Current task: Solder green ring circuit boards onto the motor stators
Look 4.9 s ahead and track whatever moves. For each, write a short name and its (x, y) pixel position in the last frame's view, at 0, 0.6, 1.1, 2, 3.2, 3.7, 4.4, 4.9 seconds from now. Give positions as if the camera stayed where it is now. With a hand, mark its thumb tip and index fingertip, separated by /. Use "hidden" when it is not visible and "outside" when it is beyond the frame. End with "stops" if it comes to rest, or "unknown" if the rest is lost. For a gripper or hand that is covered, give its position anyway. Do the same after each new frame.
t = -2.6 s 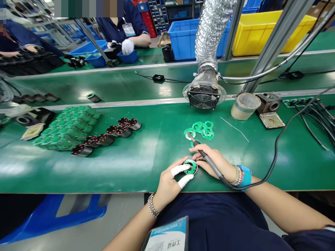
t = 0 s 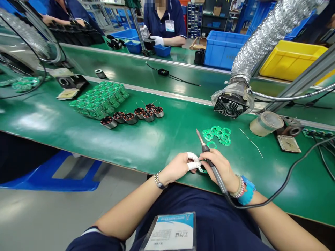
soldering iron: (213, 166) (225, 172) (240, 182) (217, 170) (218, 171) (247, 186) (239, 177) (223, 175)
left hand: (204, 164)/(200, 165) (201, 163)/(198, 167) (200, 164)/(197, 167) (199, 164)/(197, 167) (206, 168)/(202, 169) (204, 169)/(201, 169) (204, 169)/(201, 169) (204, 176)/(202, 175)
right hand: (205, 162)/(199, 159) (213, 166)/(209, 162) (222, 176)/(216, 172) (207, 172)/(201, 162) (210, 166)/(206, 160) (230, 180)/(222, 175) (226, 176)/(220, 169) (213, 175)/(211, 163)

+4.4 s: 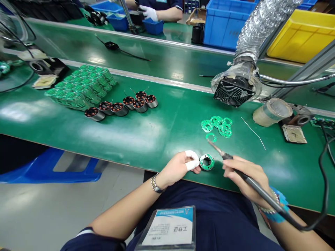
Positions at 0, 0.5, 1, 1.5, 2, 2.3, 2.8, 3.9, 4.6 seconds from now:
soldering iron: (242, 174) (224, 171) (229, 170) (218, 170) (251, 188) (252, 190) (253, 187) (223, 170) (223, 173)
left hand: (202, 164)/(199, 164) (202, 171)/(200, 170) (210, 165)/(206, 166) (206, 165)/(203, 167) (204, 166)/(201, 168) (203, 166)/(201, 168) (203, 165)/(201, 168) (197, 169)/(201, 163) (198, 168)/(200, 165)
right hand: (227, 172)/(220, 166) (212, 171)/(210, 158) (215, 166)/(212, 158) (211, 165)/(206, 160) (231, 181)/(225, 172) (232, 183)/(224, 179) (234, 179)/(227, 172) (211, 172)/(211, 162) (211, 172)/(211, 163)

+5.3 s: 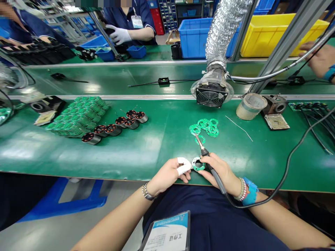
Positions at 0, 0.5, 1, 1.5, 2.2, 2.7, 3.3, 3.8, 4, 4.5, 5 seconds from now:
left hand: (193, 166)/(190, 171) (196, 163)/(193, 163) (190, 166)/(190, 172) (185, 170)/(189, 168) (191, 165)/(190, 165) (197, 163)/(192, 163) (193, 165)/(191, 168) (190, 170)/(192, 166) (187, 168)/(190, 167) (190, 167)/(190, 167) (197, 163)/(193, 163)

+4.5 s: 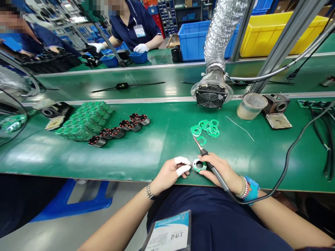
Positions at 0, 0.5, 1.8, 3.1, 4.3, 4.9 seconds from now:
soldering iron: (211, 167) (211, 167) (257, 129) (227, 140) (214, 164) (236, 173)
stator topped with green ring board: (199, 166) (198, 165) (176, 86) (142, 96) stops
copper-wound motor stator: (144, 121) (144, 121) hidden (141, 120) (187, 166) (190, 165)
green ring circuit board: hidden hidden hidden (219, 138) hidden (208, 163)
left hand: (192, 168)/(191, 167) (198, 164)/(194, 163) (180, 91)/(172, 87) (145, 121)/(144, 118) (192, 174)/(190, 158) (190, 172)/(194, 160)
right hand: (201, 172)/(199, 162) (202, 171)/(199, 162) (248, 126)/(245, 121) (218, 144)/(217, 135) (204, 164)/(200, 158) (223, 169)/(218, 165)

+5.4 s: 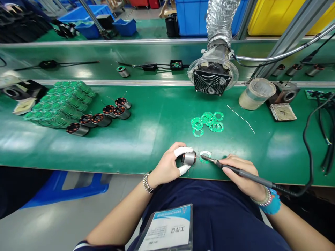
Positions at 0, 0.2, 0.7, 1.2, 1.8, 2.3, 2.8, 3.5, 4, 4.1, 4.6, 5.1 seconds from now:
soldering iron: (238, 172) (237, 172) (237, 172) (237, 171) (226, 165) (223, 154) (211, 151) (200, 156) (206, 155) (217, 153) (214, 155) (214, 153)
green ring circuit board: (206, 157) (206, 157) (206, 157) (206, 157) (209, 159) (204, 157) (197, 151) (190, 156) stops
left hand: (187, 165)/(193, 152) (187, 165)/(193, 152) (188, 164)/(193, 152) (188, 164)/(193, 152) (192, 168)/(192, 151) (197, 167)/(195, 149) (198, 167)/(194, 150) (192, 164)/(188, 152) (185, 173)/(187, 148) (189, 171)/(189, 144) (195, 168)/(193, 150) (194, 168)/(192, 149)
right hand: (224, 167)/(219, 165) (223, 168)/(217, 164) (223, 169)/(216, 165) (224, 168)/(220, 162) (220, 167)/(214, 161) (204, 166)/(208, 147) (196, 158)/(195, 140) (186, 166)/(185, 149) (193, 166)/(190, 148) (201, 157)/(199, 145) (204, 157)/(202, 146) (202, 158)/(202, 143)

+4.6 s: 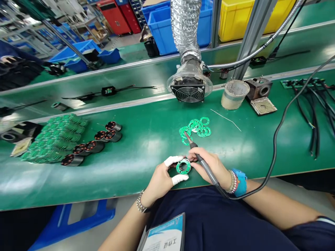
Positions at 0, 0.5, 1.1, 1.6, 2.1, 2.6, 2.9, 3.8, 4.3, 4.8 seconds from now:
soldering iron: (202, 160) (202, 159) (204, 164) (199, 168) (236, 133) (248, 113) (246, 114) hidden hidden hidden
copper-wound motor stator: (183, 167) (183, 167) (188, 166) stops
bunch of copper-wound motor stators: hidden hidden (162, 81) (162, 81) (162, 81) (162, 81) (155, 79) (172, 76) (154, 78) (74, 127)
left hand: (187, 177)/(183, 159) (186, 177)/(183, 158) (190, 179)/(186, 159) (190, 178)/(186, 158) (178, 157)/(173, 134) (152, 80)/(149, 79) (155, 81)/(152, 79) (168, 86)/(172, 81) (155, 88)/(159, 84) (92, 123)/(88, 121)
right hand: (193, 164)/(188, 154) (192, 165)/(189, 151) (195, 163)/(190, 157) (194, 167)/(185, 161) (220, 134)/(221, 123) (236, 114)/(237, 109) (235, 115)/(236, 110) unknown

